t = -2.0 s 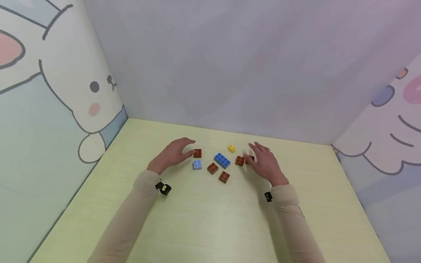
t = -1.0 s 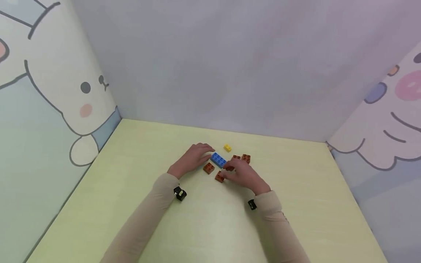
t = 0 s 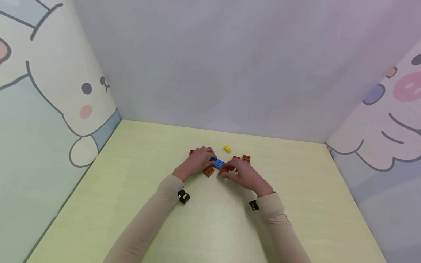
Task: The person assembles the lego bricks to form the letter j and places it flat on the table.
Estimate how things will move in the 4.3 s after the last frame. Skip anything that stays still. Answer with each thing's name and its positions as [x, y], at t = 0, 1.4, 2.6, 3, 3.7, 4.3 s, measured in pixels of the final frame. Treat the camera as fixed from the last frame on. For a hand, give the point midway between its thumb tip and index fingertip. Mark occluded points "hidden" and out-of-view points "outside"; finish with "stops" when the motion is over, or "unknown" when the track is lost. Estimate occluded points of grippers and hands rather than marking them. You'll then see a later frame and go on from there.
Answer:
left hand: [216, 163] [215, 168] [215, 167] [215, 167] [199, 164] [195, 167]
right hand: [222, 175] [222, 167] stops

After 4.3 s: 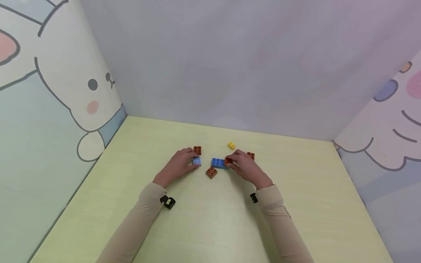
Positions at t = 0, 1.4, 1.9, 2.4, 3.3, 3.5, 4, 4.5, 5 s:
light blue square lego brick: [197, 161] [213, 157] [212, 158] [213, 160] [214, 159] stops
left hand: [199, 163] [214, 161] [214, 162] [215, 163] [224, 161] [225, 161] [229, 161] stops
right hand: [227, 164] [227, 165] [227, 164] [227, 164] [224, 169] [219, 175] [214, 180] [212, 180] [210, 181]

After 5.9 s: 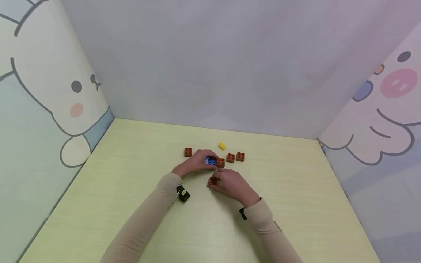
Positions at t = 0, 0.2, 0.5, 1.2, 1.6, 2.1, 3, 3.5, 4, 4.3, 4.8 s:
brown square lego brick: [212, 182] [216, 177] [220, 165] [221, 160] [222, 159] [221, 160] stops
right hand: [212, 188] [214, 181] [219, 170] [222, 162] [222, 162] [221, 162] [219, 152] [198, 145] [191, 148] [189, 150] [188, 150]

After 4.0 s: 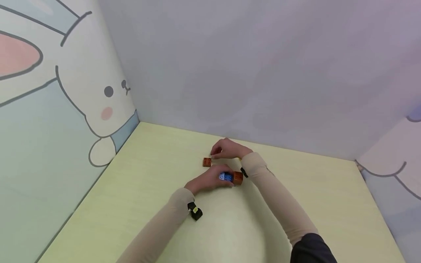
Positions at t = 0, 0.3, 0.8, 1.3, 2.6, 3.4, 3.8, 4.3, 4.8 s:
brown square lego brick: [207, 162] [207, 162] [207, 161] [214, 160] [242, 174] stops
right hand: [211, 158] [208, 159] [207, 159] [213, 158] [243, 173] [240, 176] stops

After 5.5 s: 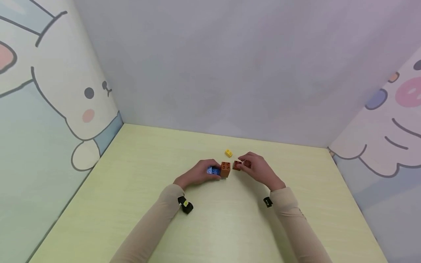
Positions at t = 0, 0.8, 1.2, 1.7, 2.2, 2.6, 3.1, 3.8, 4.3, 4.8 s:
brown square lego brick: [237, 166] [238, 165] [238, 165] [236, 160] [229, 160] [227, 163] stops
right hand: [239, 165] [239, 167] [238, 167] [237, 162] [230, 163] [227, 166] stops

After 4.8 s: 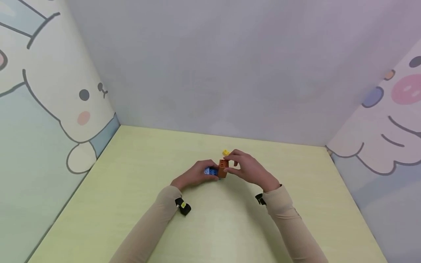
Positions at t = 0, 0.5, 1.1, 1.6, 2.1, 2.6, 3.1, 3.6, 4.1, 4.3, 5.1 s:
brown square lego brick: [244, 165] [244, 165] [245, 164] [245, 165] [242, 162] [235, 159] [230, 158] [226, 161] stops
right hand: [224, 168] [236, 165] [246, 167] [246, 167] [243, 165] [235, 163] [231, 162] [226, 165] stops

